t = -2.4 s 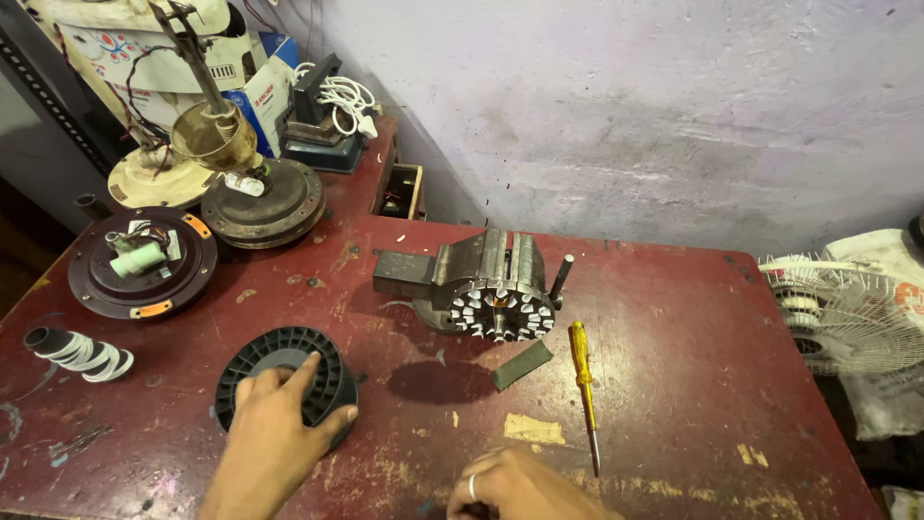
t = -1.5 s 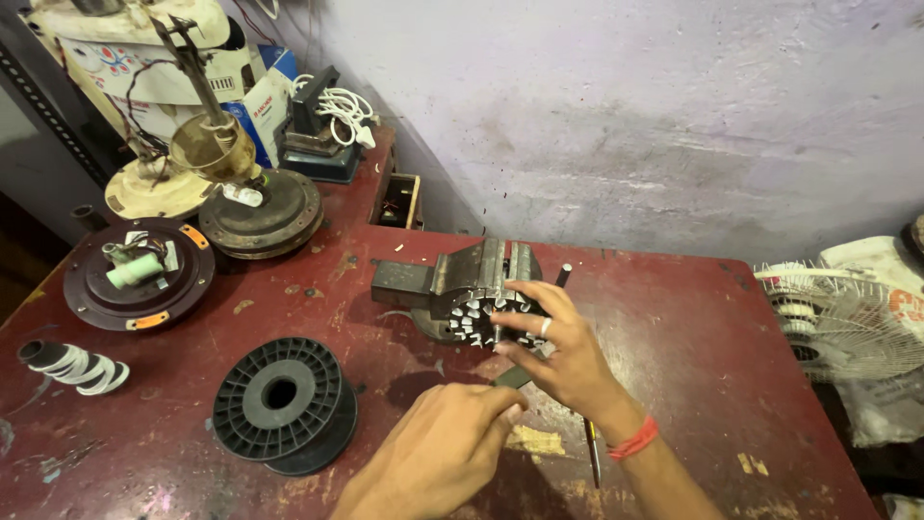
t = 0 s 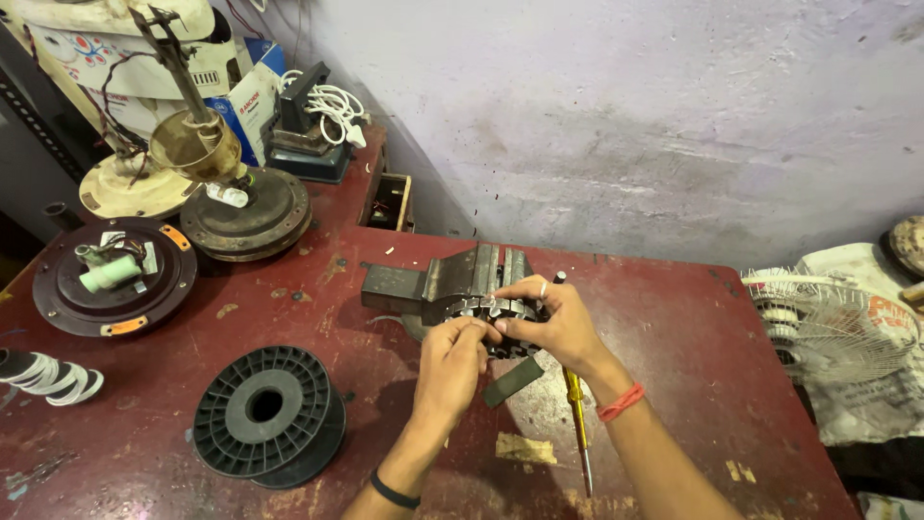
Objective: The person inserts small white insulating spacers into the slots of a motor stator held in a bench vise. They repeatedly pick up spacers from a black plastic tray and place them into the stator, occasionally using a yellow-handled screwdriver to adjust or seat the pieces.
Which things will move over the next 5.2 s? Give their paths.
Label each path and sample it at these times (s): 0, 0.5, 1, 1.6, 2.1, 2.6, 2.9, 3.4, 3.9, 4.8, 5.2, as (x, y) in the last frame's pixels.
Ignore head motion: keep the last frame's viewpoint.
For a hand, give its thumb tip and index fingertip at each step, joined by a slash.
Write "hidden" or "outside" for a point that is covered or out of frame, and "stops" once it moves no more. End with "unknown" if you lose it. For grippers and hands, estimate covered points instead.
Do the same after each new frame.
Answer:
yellow-handled screwdriver: (577, 413) (577, 413) (577, 413) (584, 411) (579, 410) (672, 357) (639, 327) (528, 282) (488, 274) (454, 270) (469, 276)
left hand: (478, 325)/(497, 343) (477, 347)/(497, 346) (471, 372)/(484, 363) (460, 464)/(470, 444) (490, 344)/(494, 282) (492, 334)/(493, 295) (488, 329)/(495, 291) (485, 331)/(493, 291) (490, 337)/(498, 284) stops
right hand: (503, 328)/(495, 301) (504, 336)/(503, 313) (500, 341)/(505, 310) (583, 413)/(595, 389) (583, 417)/(583, 402) (656, 399)/(666, 369) (614, 356)/(624, 318) (533, 298)/(548, 277) (510, 298)/(515, 271) (495, 297)/(484, 269) (497, 304)/(495, 285)

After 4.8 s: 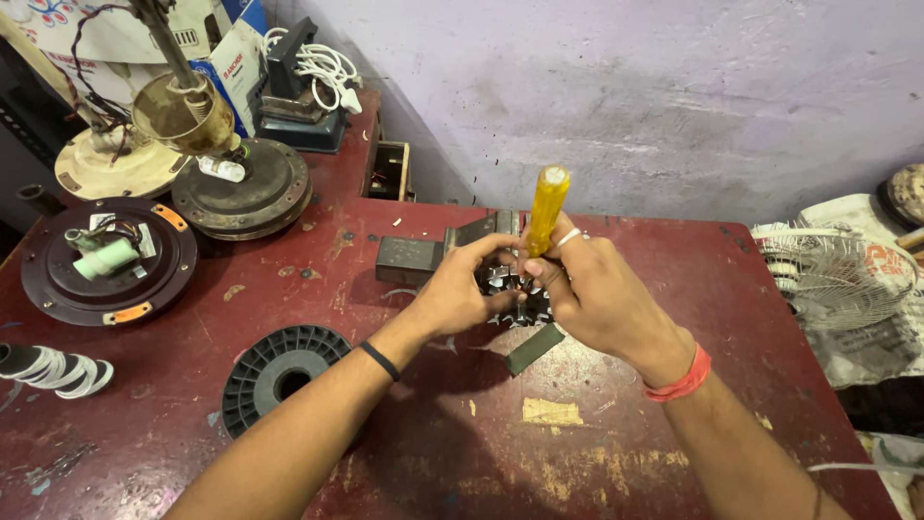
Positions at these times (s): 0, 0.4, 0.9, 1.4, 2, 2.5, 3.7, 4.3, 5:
yellow-handled screwdriver: (541, 228) (556, 237) (679, 325) (615, 401) (583, 406) (585, 400) (637, 297) (625, 314) (700, 347)
right hand: (536, 260)/(524, 231) (538, 268)/(535, 248) (609, 311)/(613, 301) (576, 367)/(587, 365) (554, 368)/(552, 366) (555, 362)/(565, 365) (577, 288)/(603, 258) (569, 299)/(585, 276) (656, 326)/(654, 319)

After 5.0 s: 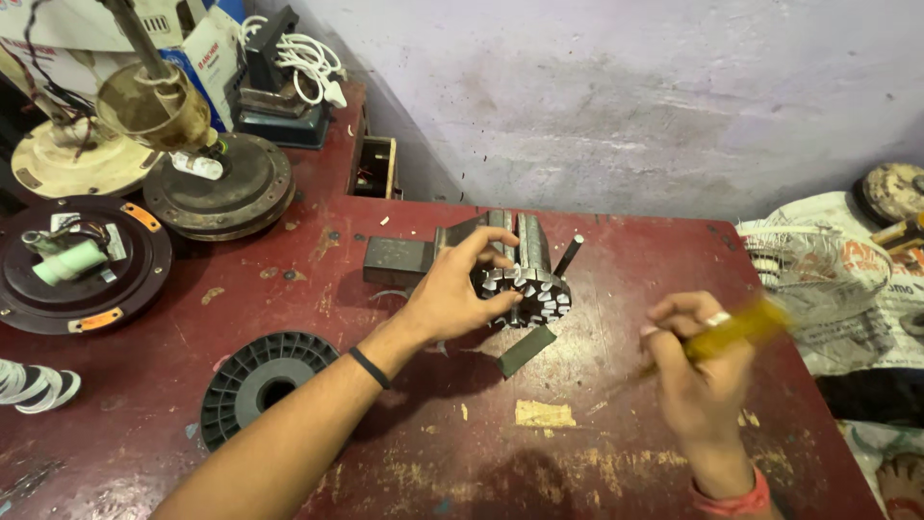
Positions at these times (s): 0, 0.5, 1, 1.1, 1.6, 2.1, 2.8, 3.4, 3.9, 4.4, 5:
yellow-handled screwdriver: (700, 348) (619, 386) (581, 379) stops
left hand: (518, 299)/(515, 240) (510, 300)/(509, 242) (512, 297)/(509, 244) (511, 298)/(510, 247) (509, 299)/(509, 247) (510, 299)/(511, 242) (511, 304)/(509, 256) (489, 295)/(511, 242) (455, 232)/(461, 222) (508, 327)/(495, 310) (573, 384)/(568, 377)
right hand: (652, 325)/(651, 318) (599, 370)/(615, 366) (581, 300)/(596, 254) (546, 302)/(561, 249) (527, 298)/(539, 258) (525, 296)/(542, 263) (523, 302)/(544, 265) (522, 298)/(548, 266) (542, 294)/(551, 266) (544, 302)/(549, 275) (531, 315)/(531, 299)

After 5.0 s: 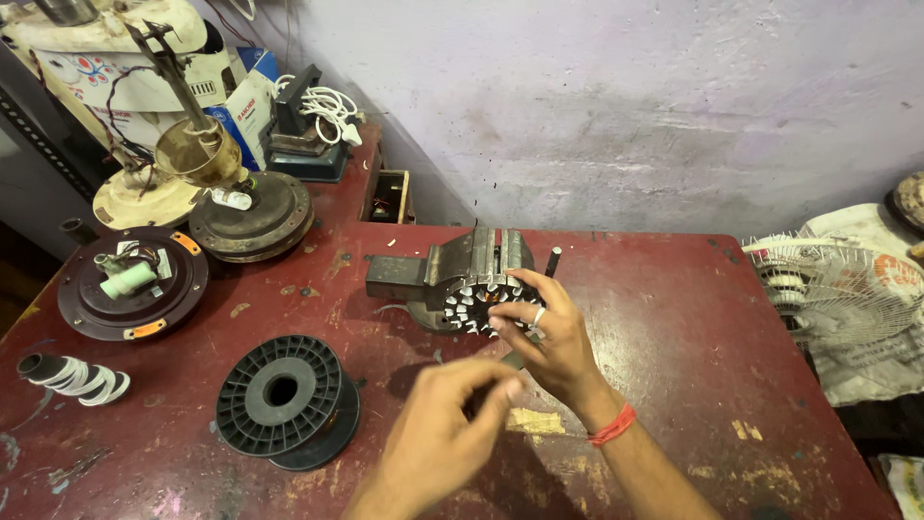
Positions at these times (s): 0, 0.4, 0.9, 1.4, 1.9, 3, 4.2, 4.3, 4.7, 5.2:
left hand: (514, 379)/(514, 375) (486, 286)/(475, 294) (478, 294)/(476, 300) (469, 299)/(478, 303) (473, 307)/(480, 311) (465, 373)/(475, 367) (447, 338)/(432, 286) (461, 315)/(445, 255) (486, 317)/(480, 266) (487, 308)/(465, 274)
right hand: (494, 323)/(495, 309) (505, 300)/(512, 271) (496, 299)/(494, 255) (493, 305)/(486, 264) (491, 313)/(482, 276) (489, 312)/(494, 272) (501, 301)/(495, 278) (502, 301)/(497, 277) (496, 311)/(499, 291) (494, 306)/(497, 284)

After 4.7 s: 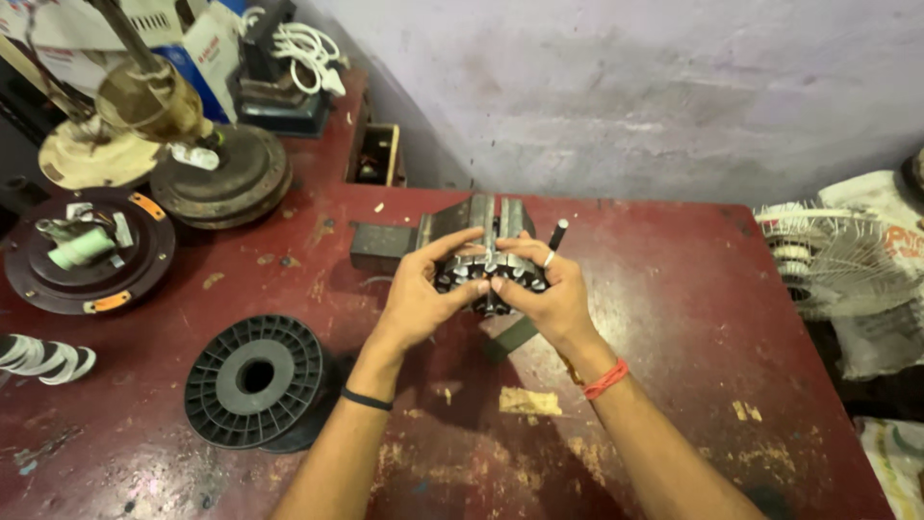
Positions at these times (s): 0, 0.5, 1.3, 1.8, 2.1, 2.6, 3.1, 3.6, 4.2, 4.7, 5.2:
left hand: (486, 290)/(480, 234) (488, 280)/(464, 242) (471, 272)/(437, 244) (494, 365)/(506, 359) (496, 366)/(505, 373) (475, 260)/(486, 289) (503, 276)/(494, 310) (480, 268)/(487, 301) (469, 282)/(482, 316) (474, 308)/(480, 345) (470, 347)/(462, 387)
right hand: (497, 283)/(500, 261) (495, 278)/(499, 254) (501, 279)/(504, 248) (492, 309)/(488, 282) (496, 297)/(496, 281) (500, 275)/(509, 249) (502, 266)/(504, 239) (498, 274)/(500, 241) (489, 285)/(486, 251) (494, 290)/(496, 255) (501, 290)/(501, 249)

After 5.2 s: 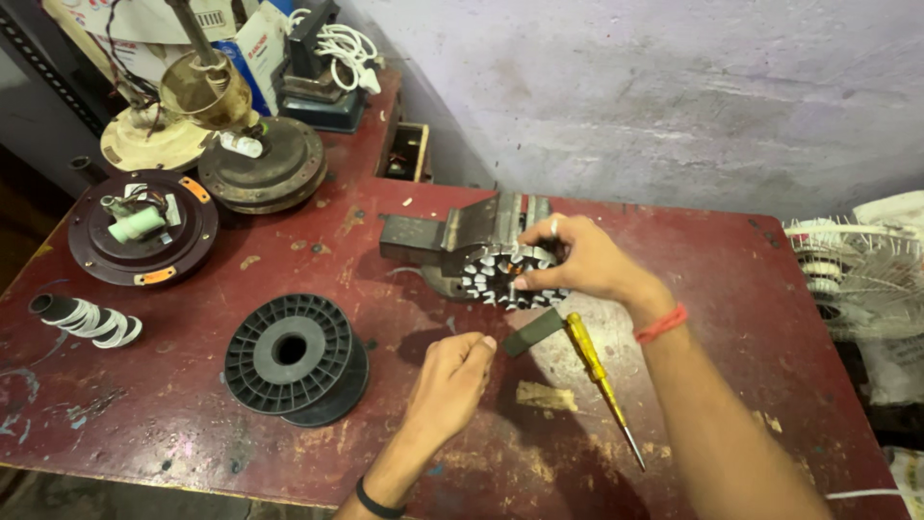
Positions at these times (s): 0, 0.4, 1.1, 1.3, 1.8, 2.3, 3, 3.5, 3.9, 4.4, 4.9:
left hand: (489, 338)/(479, 376) (481, 373)/(459, 405) (480, 432)/(458, 414) (471, 371)/(446, 297) (507, 276)/(513, 239) (502, 276)/(503, 233) (503, 389)/(511, 377) (524, 327)/(529, 332) (506, 252)/(494, 254) (504, 244)/(491, 246) (494, 259)/(486, 252)
right hand: (521, 286)/(522, 247) (519, 285)/(524, 248) (515, 275)/(521, 255) (519, 276)/(528, 221) (516, 274)/(538, 225) (525, 272)/(545, 230) (509, 298)/(508, 275) (515, 291)/(519, 279) (521, 271)/(534, 254) (520, 260)/(517, 225) (517, 272)/(511, 234)

